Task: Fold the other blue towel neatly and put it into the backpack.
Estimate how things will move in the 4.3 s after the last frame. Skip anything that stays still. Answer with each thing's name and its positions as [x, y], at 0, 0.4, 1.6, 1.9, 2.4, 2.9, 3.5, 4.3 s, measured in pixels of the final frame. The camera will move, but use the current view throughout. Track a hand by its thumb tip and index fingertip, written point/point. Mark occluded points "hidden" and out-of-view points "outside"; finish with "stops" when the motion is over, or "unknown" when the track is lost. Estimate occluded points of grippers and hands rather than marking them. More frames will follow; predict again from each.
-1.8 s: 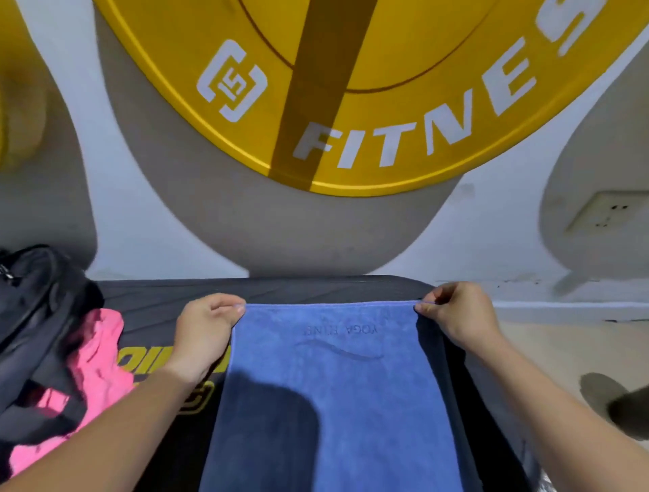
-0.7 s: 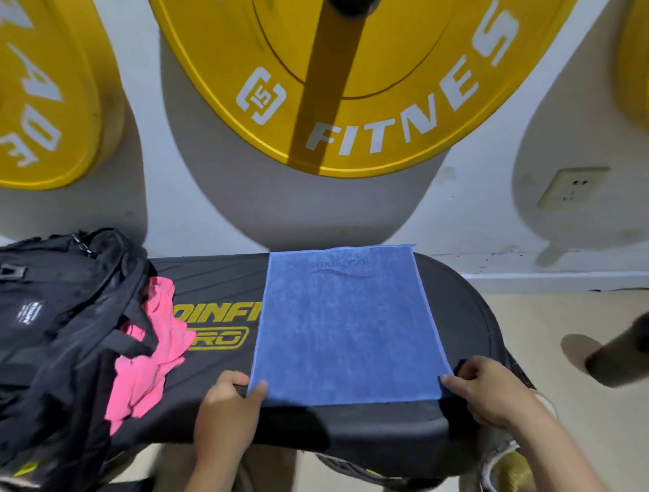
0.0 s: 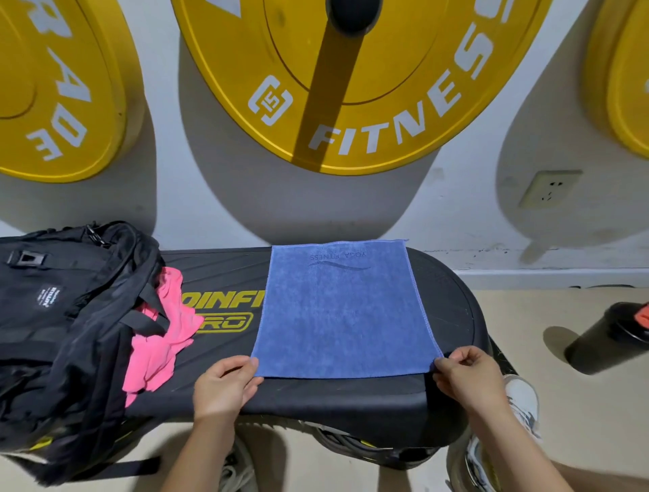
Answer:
blue towel: [345, 311] [344, 314] [347, 367] [340, 356] [336, 324] [335, 321] [336, 321] [340, 326]
left hand: [256, 361]/[253, 361] [258, 386]/[268, 362] [240, 424]/[240, 431] [246, 370]/[250, 377] [264, 289]/[265, 294] [260, 291]/[260, 289] [267, 297]/[271, 288] [268, 309]/[269, 307]
right hand: [438, 366]/[447, 363] [428, 383]/[422, 365] [451, 394]/[443, 400] [442, 349]/[434, 356] [412, 279]/[412, 285] [408, 277]/[411, 282] [411, 286]/[408, 284] [398, 301]/[404, 295]

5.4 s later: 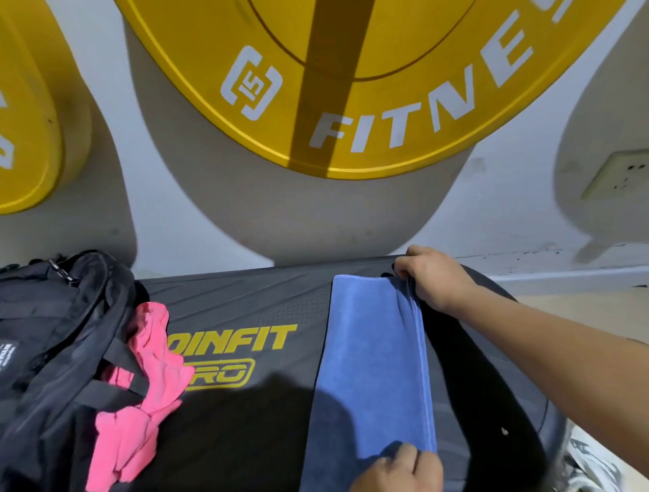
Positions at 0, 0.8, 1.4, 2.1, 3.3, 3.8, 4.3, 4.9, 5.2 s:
blue towel: [370, 380] [389, 389] [389, 389] [389, 398] [390, 408] [411, 489] [411, 455] [405, 442] [408, 444]
left hand: [394, 463]/[387, 444] [393, 439]/[372, 393] outside outside outside outside [358, 381]/[352, 409] [363, 363]/[350, 380] [372, 376]/[354, 347]
right hand: [422, 278]/[410, 280] [389, 322]/[391, 290] [437, 463]/[459, 470] [451, 480]/outside outside outside [435, 383]/[438, 395] [436, 375]/[442, 386] [432, 371]/[439, 384]

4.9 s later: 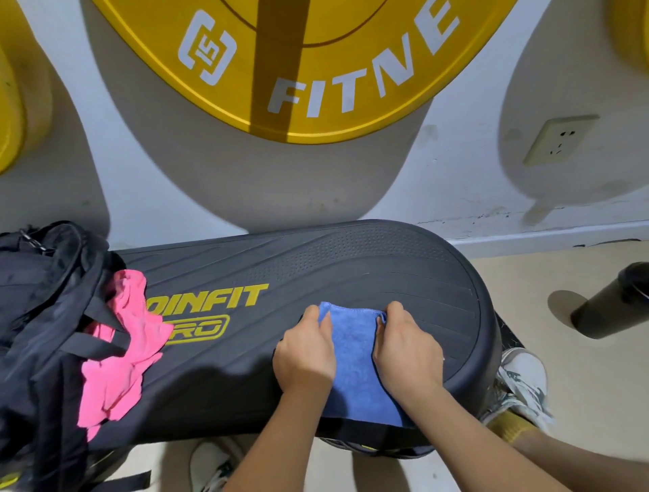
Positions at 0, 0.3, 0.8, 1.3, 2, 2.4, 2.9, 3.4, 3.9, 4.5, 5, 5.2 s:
blue towel: [355, 365] [356, 365] [355, 362] [355, 362] [354, 364] [357, 392] [353, 371] [360, 361] [370, 352] outside hidden hidden
left hand: [324, 310]/[314, 325] [333, 320]/[317, 297] [364, 376]/[356, 341] [357, 414]/[348, 347] [317, 396]/[336, 375] [314, 411]/[331, 401] [316, 355]/[304, 366] [353, 399]/[358, 359] [346, 405]/[353, 370] [357, 396]/[300, 305] [235, 424]/[215, 391] [188, 439]/[123, 410]
right hand: [386, 316]/[391, 325] [383, 313]/[389, 324] [368, 347]/[357, 326] [364, 357]/[365, 311] [383, 424]/[371, 379] [401, 410]/[385, 410] [392, 336]/[395, 332] [384, 335]/[395, 331] [415, 350]/[408, 340] [367, 389]/[347, 323] outside/[271, 474] outside

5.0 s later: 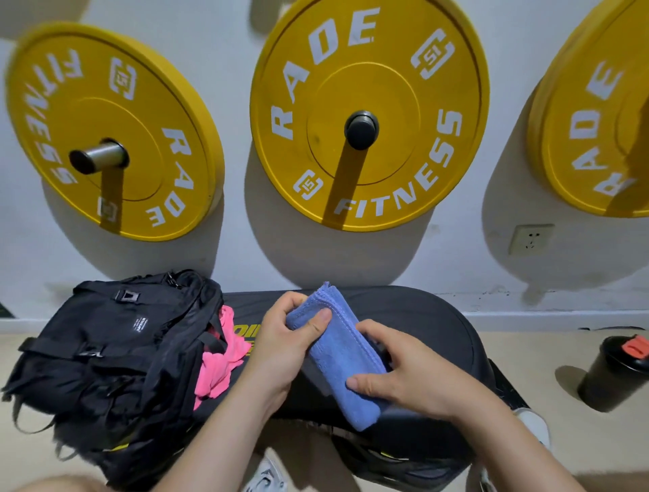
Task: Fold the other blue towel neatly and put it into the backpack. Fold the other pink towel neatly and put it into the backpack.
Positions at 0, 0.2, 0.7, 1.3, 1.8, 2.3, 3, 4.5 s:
blue towel: [340, 357] [319, 365] [257, 357] [230, 315] [285, 298] [290, 311] [221, 317] [182, 337]
black backpack: [122, 360] [122, 360] [122, 360] [129, 362] [188, 362] [192, 368] [207, 364] [169, 334]
left hand: [335, 312]/[322, 314] [314, 326]/[292, 314] [240, 297]/[249, 300] [212, 345]/[208, 335] [282, 333]/[264, 345] [228, 322]/[230, 321] [143, 286]/[149, 292] [180, 266]/[182, 254]
right hand: [347, 379]/[341, 344] [327, 367]/[329, 366] [263, 354]/[247, 346] [236, 317]/[238, 314] [291, 301]/[295, 299] [294, 317]/[300, 311] [230, 323]/[237, 311] [212, 286]/[222, 285]

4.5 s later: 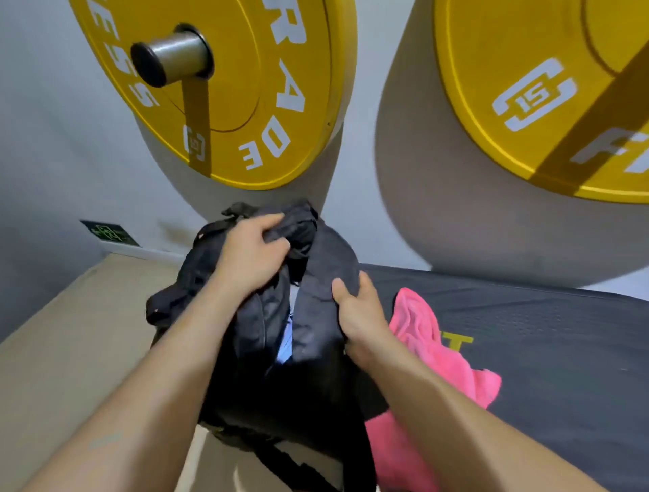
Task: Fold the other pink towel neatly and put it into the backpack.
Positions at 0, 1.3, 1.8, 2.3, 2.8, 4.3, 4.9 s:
pink towel: [431, 380] [576, 374] outside hidden hidden [555, 369] [522, 364]
black backpack: [269, 330] [261, 347] stops
left hand: [284, 238]/[286, 217] [492, 337]/[457, 289] outside unknown
right hand: [328, 273]/[338, 266] [572, 355]/[552, 314] outside unknown

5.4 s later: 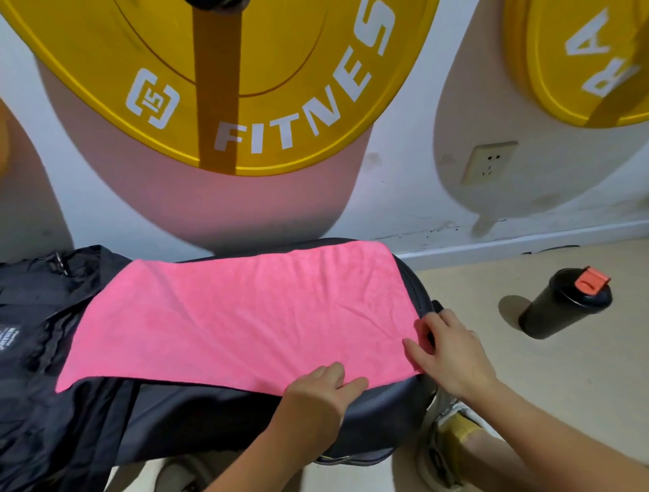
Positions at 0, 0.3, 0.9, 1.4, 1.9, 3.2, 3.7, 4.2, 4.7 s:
pink towel: [248, 320] [271, 320] [243, 325] [232, 323] [234, 317] [249, 323] [256, 325] [305, 319] [333, 324]
left hand: [329, 411]/[354, 403] [212, 345]/[233, 323] [77, 366]/[63, 363] [54, 423]/[83, 347] [106, 400]/[111, 336] [111, 289]/[127, 271] [96, 277]/[123, 263] [212, 218]/[216, 218] [352, 223]/[352, 228]
right hand: [407, 337]/[421, 339] [308, 325]/[307, 306] [132, 372]/[117, 360] [119, 319]/[125, 323] [138, 312]/[120, 286] [128, 323]/[122, 294] [128, 377]/[131, 394] [242, 338]/[241, 354] [399, 326]/[401, 350]

